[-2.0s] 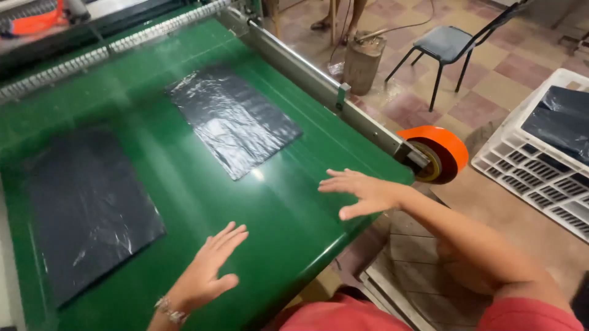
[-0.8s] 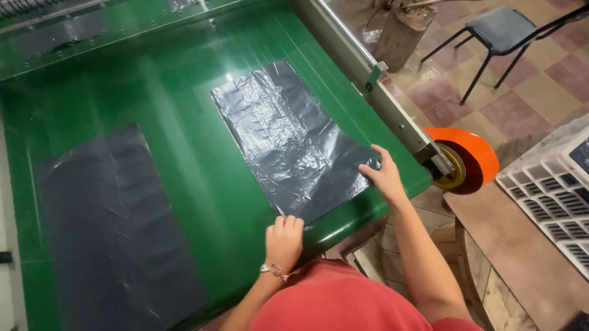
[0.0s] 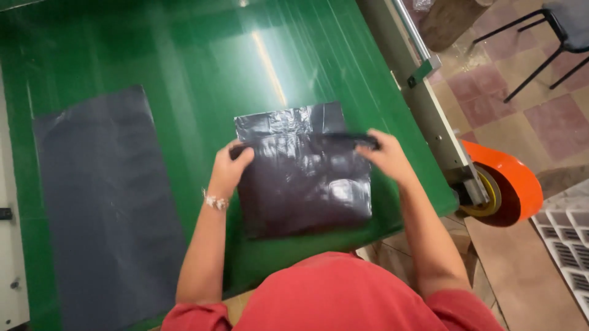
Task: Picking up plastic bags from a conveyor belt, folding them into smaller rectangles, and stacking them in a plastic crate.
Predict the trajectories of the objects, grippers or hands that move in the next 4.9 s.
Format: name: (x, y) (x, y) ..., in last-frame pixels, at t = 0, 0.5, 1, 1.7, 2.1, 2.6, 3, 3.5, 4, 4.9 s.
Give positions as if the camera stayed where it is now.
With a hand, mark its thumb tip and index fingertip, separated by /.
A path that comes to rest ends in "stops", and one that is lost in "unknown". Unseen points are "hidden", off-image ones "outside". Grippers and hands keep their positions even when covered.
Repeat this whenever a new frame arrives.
black plastic bag: (304, 175) (303, 160) (299, 158) (300, 184) (301, 187) (298, 186) (318, 205) (334, 193) (331, 198) (331, 198)
black plastic bag: (109, 213) (109, 213) (109, 213) (109, 213) (109, 213) (109, 213) (109, 213) (109, 213) (109, 213) (100, 230)
left hand: (251, 152)/(251, 149) (245, 125)/(237, 121) (274, 147)/(280, 145) (240, 177)/(242, 171) (313, 188)/(302, 164) (271, 221)/(264, 209) (305, 198)/(309, 210) (312, 180)/(303, 180) (219, 300)/(189, 269) (146, 326)/(138, 307)
right hand: (354, 153)/(365, 149) (336, 106)/(343, 105) (323, 113)/(325, 103) (349, 196)/(347, 193) (288, 192)/(291, 160) (318, 187)/(325, 157) (315, 242)/(300, 232) (354, 206)/(350, 202) (238, 290)/(215, 269) (183, 313)/(163, 290)

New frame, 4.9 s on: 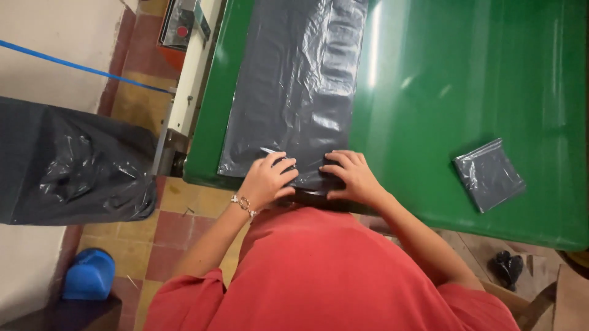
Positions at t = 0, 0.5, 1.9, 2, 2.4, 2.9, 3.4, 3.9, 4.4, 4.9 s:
black plastic bag: (296, 87) (296, 78) (312, 91) (313, 86) (311, 93) (312, 100) (309, 117) (316, 119) (308, 118) (317, 149)
left hand: (297, 190)/(297, 171) (290, 164)/(291, 157) (268, 45)/(256, 42) (264, 69)/(250, 64) (258, 123)/(254, 106) (337, 118)/(333, 94) (238, 68)/(272, 78) (289, 107)/(283, 84) (280, 151)/(273, 115) (316, 141)/(312, 155)
right hand: (328, 198)/(324, 169) (333, 163)/(322, 140) (362, 64)/(374, 57) (364, 90)/(381, 75) (363, 137)/(373, 113) (351, 61)/(366, 40) (366, 131)/(365, 124) (340, 139)/(343, 124) (345, 124)/(369, 96) (310, 182)/(301, 171)

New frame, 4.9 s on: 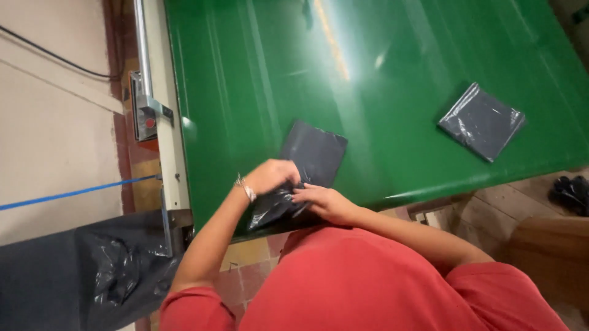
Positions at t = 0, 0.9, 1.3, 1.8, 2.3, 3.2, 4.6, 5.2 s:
black plastic bag: (302, 173) (418, 146) (491, 117) (490, 125) (582, 144) outside hidden hidden
left hand: (294, 169)/(296, 182) (408, 136)/(395, 129) (480, 98)/(460, 96) (482, 106)/(455, 101) (563, 128)/(556, 119) outside (574, 210)/(567, 207) (432, 217)/(426, 203)
right hand: (306, 206)/(293, 201) (425, 155)/(440, 136) (510, 124)/(523, 116) (519, 133)/(533, 121) outside outside unknown

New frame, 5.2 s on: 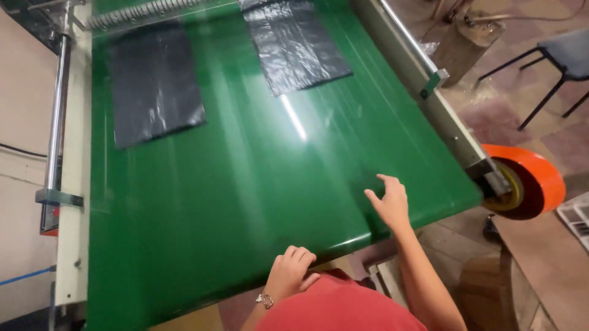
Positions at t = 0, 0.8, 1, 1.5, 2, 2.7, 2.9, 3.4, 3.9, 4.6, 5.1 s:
black plastic bag: (294, 41) (328, 129) (325, 123) (329, 122) (340, 128) (328, 156) (328, 156) (329, 153) (329, 172) (329, 182) (327, 183)
left hand: (319, 275)/(312, 262) (337, 255)/(345, 228) (344, 249)/(346, 220) (362, 224)/(346, 197) (322, 214)/(320, 209) (286, 129)/(281, 131) (286, 129)/(279, 129) (316, 139)/(317, 141) (268, 153)/(287, 152) (332, 186)/(329, 165) (298, 209)/(291, 193)
right hand: (368, 191)/(380, 176) (396, 184)/(425, 184) (389, 165)/(416, 174) (393, 160)/(402, 157) (424, 176)/(413, 169) (361, 123)/(364, 123) (363, 121)/(368, 120) (351, 124)/(359, 115) (371, 181)/(365, 177) (318, 188)/(326, 161) (350, 195)/(364, 168)

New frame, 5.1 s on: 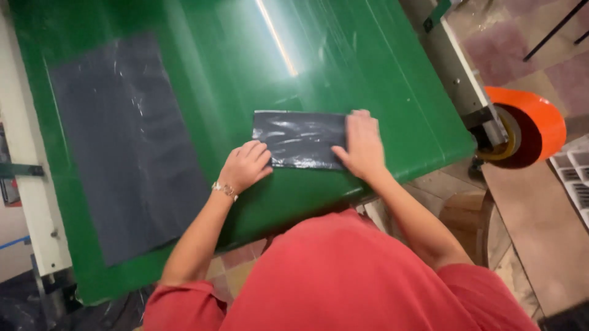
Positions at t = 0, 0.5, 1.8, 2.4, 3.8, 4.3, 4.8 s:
black plastic bag: (304, 141) (315, 165) (327, 150) stops
black plastic bag: (127, 147) (127, 147) (127, 147) (121, 150) (172, 136) (171, 141) (165, 161)
left hand: (273, 170)/(265, 153) (305, 146)/(309, 167) (199, 239)/(170, 223) (162, 236)/(147, 223) (78, 119)/(74, 118) (123, 136)/(117, 129) (49, 163)/(92, 152)
right hand: (329, 153)/(346, 121) (317, 198)/(308, 196) (197, 218)/(188, 200) (168, 206)/(150, 217) (169, 82)/(171, 76) (167, 89)/(173, 73) (176, 146)/(161, 142)

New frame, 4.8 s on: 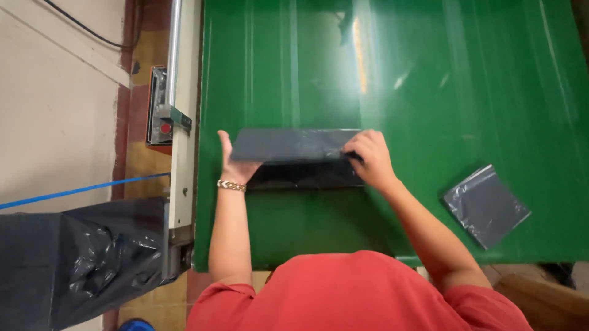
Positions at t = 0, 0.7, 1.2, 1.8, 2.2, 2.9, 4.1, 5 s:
black plastic bag: (299, 156) (298, 168) (299, 171) (327, 180) (328, 184) (490, 207) (570, 285) outside
left hand: (221, 130)/(257, 130) (299, 177)/(291, 147) (268, 201)/(264, 202) (301, 165)/(295, 171) (315, 175)/(308, 169) (483, 192)/(472, 182) (587, 282)/outside outside
right hand: (349, 155)/(345, 148) (292, 178)/(302, 144) (290, 206)/(284, 174) (337, 198)/(331, 197) (339, 204)/(336, 197) (513, 225)/(540, 216) outside outside

